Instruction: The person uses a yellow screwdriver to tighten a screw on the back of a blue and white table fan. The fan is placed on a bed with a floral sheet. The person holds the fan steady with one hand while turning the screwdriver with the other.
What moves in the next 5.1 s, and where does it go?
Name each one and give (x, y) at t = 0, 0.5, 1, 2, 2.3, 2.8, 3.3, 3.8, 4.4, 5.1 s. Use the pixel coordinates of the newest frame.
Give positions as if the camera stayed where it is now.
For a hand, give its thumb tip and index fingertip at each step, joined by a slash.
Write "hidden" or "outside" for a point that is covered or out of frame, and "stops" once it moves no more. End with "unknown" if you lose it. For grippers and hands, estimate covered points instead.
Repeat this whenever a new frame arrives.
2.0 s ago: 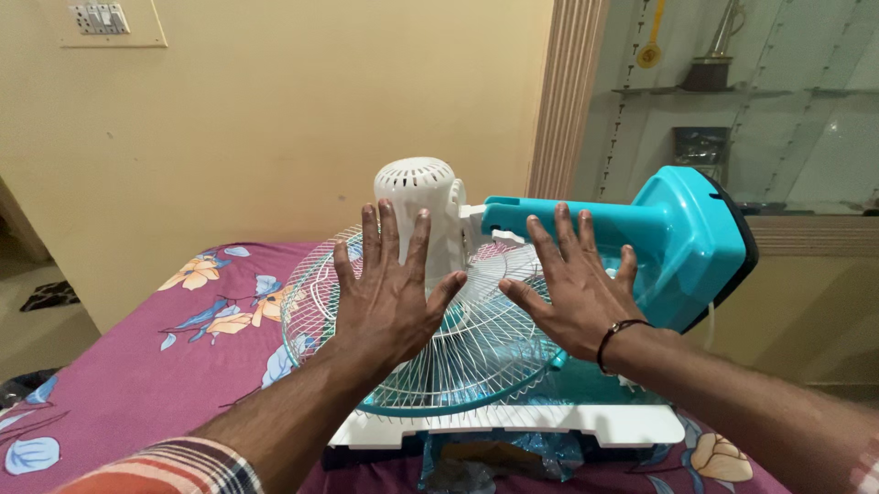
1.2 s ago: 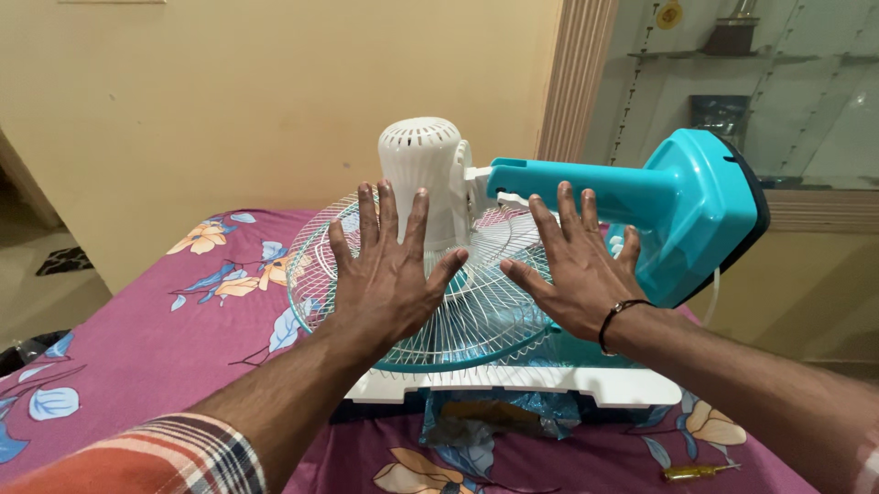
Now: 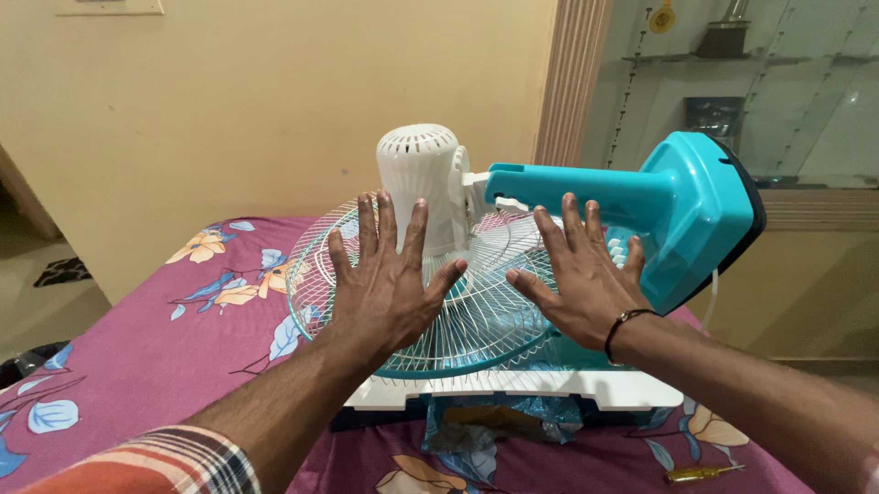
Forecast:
left hand: (462, 264)/(417, 204) (459, 262)/(417, 201) (456, 262)/(418, 202) (460, 266)/(422, 204) (468, 257)/(427, 193) (466, 251)/(427, 192) (470, 250)/(425, 192) (464, 247)/(418, 192) (520, 286)/(519, 258) (662, 330)/(662, 293)
right hand: (509, 279)/(537, 212) (510, 279)/(538, 212) (513, 285)/(540, 217) (514, 284)/(541, 217) (516, 275)/(546, 209) (518, 267)/(546, 200) (515, 259)/(544, 191) (523, 263)/(550, 197) (726, 391)/(733, 387) outside

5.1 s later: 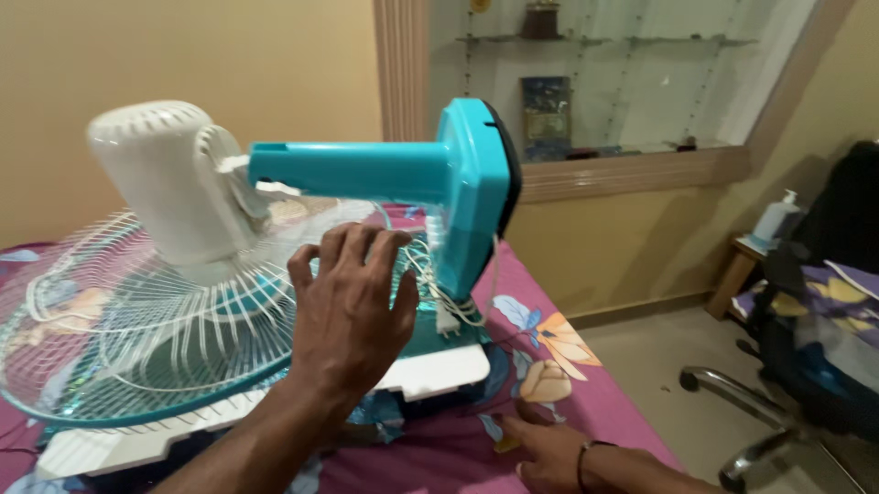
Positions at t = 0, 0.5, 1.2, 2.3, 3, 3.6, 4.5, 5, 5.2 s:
yellow screwdriver: (508, 445) (508, 436) (564, 361) (496, 260) (367, 238) (411, 250) (370, 252) (482, 203) (454, 227)
blue and white table fan: (261, 233) (261, 233) (261, 233) (261, 233) (261, 233) (215, 216) (193, 218) (179, 215) (203, 216)
left hand: (410, 281)/(404, 243) (459, 292)/(457, 252) (416, 301)/(410, 261) (165, 347)/(142, 269) (234, 327)/(177, 285) (260, 370)/(200, 258) (198, 389)/(177, 267) (194, 389)/(178, 266) (203, 383)/(178, 262)
right hand: (533, 470)/(501, 434) (534, 470)/(500, 429) (582, 341)/(574, 351) (513, 280)/(496, 287) (380, 233)/(387, 241) (394, 265)/(396, 265) (337, 264)/(358, 278) (427, 214)/(515, 174) (409, 249)/(463, 215)

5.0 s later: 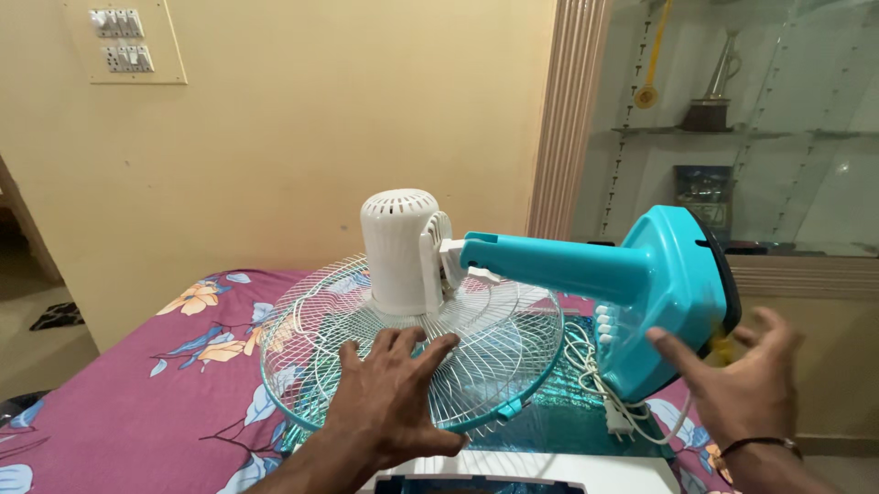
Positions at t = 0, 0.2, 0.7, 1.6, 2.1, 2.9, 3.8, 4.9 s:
yellow screwdriver: (718, 344) (670, 356) (657, 357) (633, 437) (560, 442) (539, 405) (673, 359) (618, 393)
left hand: (452, 453)/(448, 339) (456, 450)/(449, 336) (404, 453)/(451, 353) (454, 451)/(453, 356) (487, 421)/(481, 369) (351, 350)/(273, 406) (303, 355)/(205, 442) (346, 382)/(240, 436)
right hand: (654, 341)/(761, 323) (623, 367)/(676, 343) (621, 362)/(657, 375) (620, 453)/(647, 442) (540, 451)/(543, 448) (507, 400)/(532, 411) (641, 359)/(705, 361) (603, 398)/(605, 403)

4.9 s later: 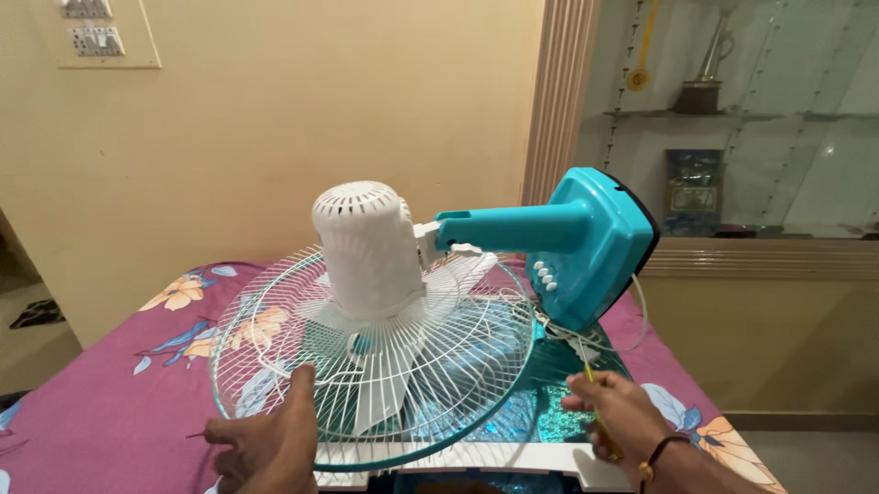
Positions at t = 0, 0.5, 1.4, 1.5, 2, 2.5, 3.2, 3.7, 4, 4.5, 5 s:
yellow screwdriver: (591, 377) (562, 407) (530, 401) (534, 398) (536, 379) (532, 387) (538, 378) stops
blue and white table fan: (435, 294) (432, 289) (436, 276) stops
left hand: (314, 376)/(203, 436) (480, 330)/(482, 310) (524, 366)/(538, 302) (525, 367)/(539, 302) (526, 382)/(537, 305) (523, 375)/(535, 306) (523, 362)/(538, 306) (520, 364)/(536, 309) (525, 366)/(543, 311) stops
right hand: (576, 383)/(579, 387) (557, 407)/(560, 400) (534, 399)/(521, 401) (535, 391)/(521, 393) (544, 382)/(526, 385) (539, 389)/(522, 389) (540, 386)/(528, 387) (547, 390)/(535, 393) (545, 392)/(535, 395) (547, 394)/(536, 395) (544, 394)/(543, 394)

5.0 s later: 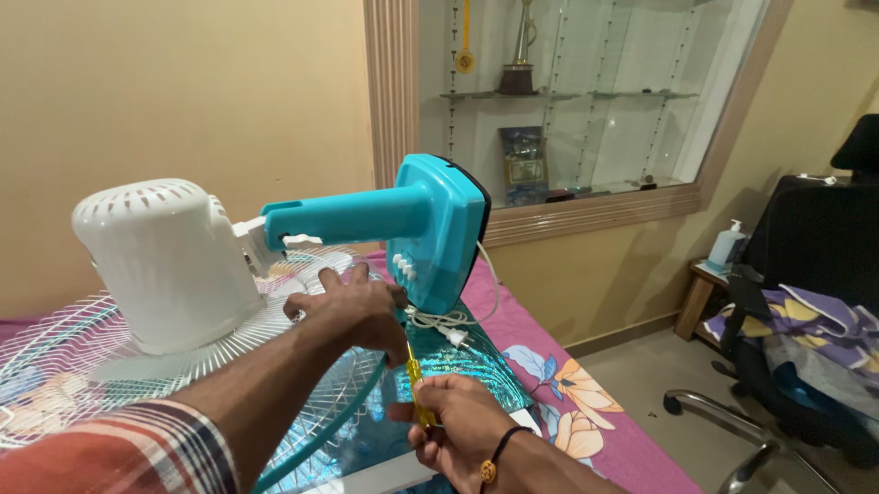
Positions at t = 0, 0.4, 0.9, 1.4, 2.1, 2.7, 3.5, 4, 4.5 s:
yellow screwdriver: (415, 373) (413, 371) (417, 366) (418, 367) (412, 367) (414, 364) (422, 353) stops
left hand: (389, 373)/(405, 305) (389, 364)/(405, 304) (395, 355)/(403, 300) (399, 358)/(406, 299) stops
right hand: (419, 393)/(419, 392) (417, 384)/(412, 390) (421, 380)/(410, 384) (419, 376)/(410, 380) (411, 382)/(406, 380) (413, 387)/(401, 379) (417, 371)/(408, 377) (417, 376)/(403, 372) (421, 381)/(410, 378)

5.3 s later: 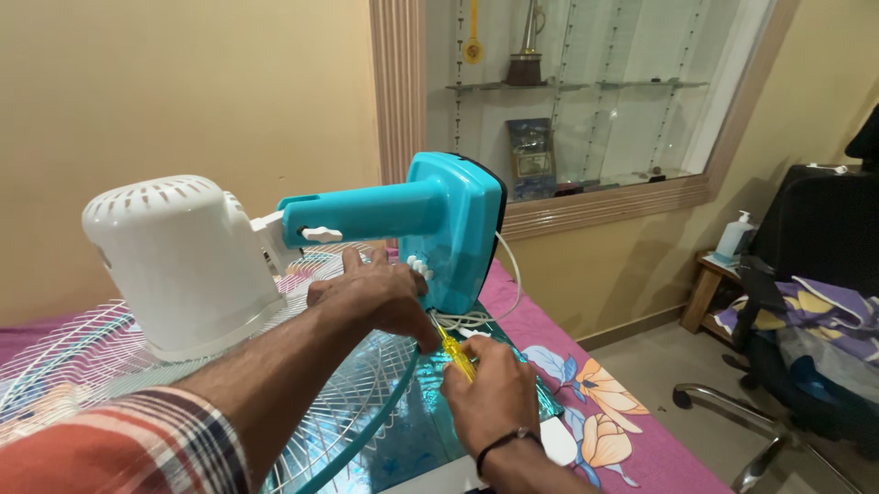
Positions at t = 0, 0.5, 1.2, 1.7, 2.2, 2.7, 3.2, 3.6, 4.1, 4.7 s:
yellow screwdriver: (453, 350) (443, 356) (435, 362) (432, 373) (432, 367) (437, 366) (435, 356) (444, 358) (443, 363) (448, 369)
left hand: (424, 356)/(421, 298) (427, 363)/(400, 278) (422, 366)/(394, 284) (420, 376)/(393, 288) (419, 373)/(392, 284) (415, 371)/(412, 288) (423, 376)/(408, 296) (421, 375)/(412, 294) (420, 374)/(407, 290) (415, 384)/(402, 281)
right hand: (450, 367)/(462, 352) (449, 365)/(434, 376) (434, 371)/(430, 368) (433, 384)/(429, 376) (417, 378)/(436, 372) (438, 375)/(431, 370) (432, 365)/(427, 361) (436, 372)/(440, 366) (446, 379)/(435, 376) (432, 393)/(435, 401)

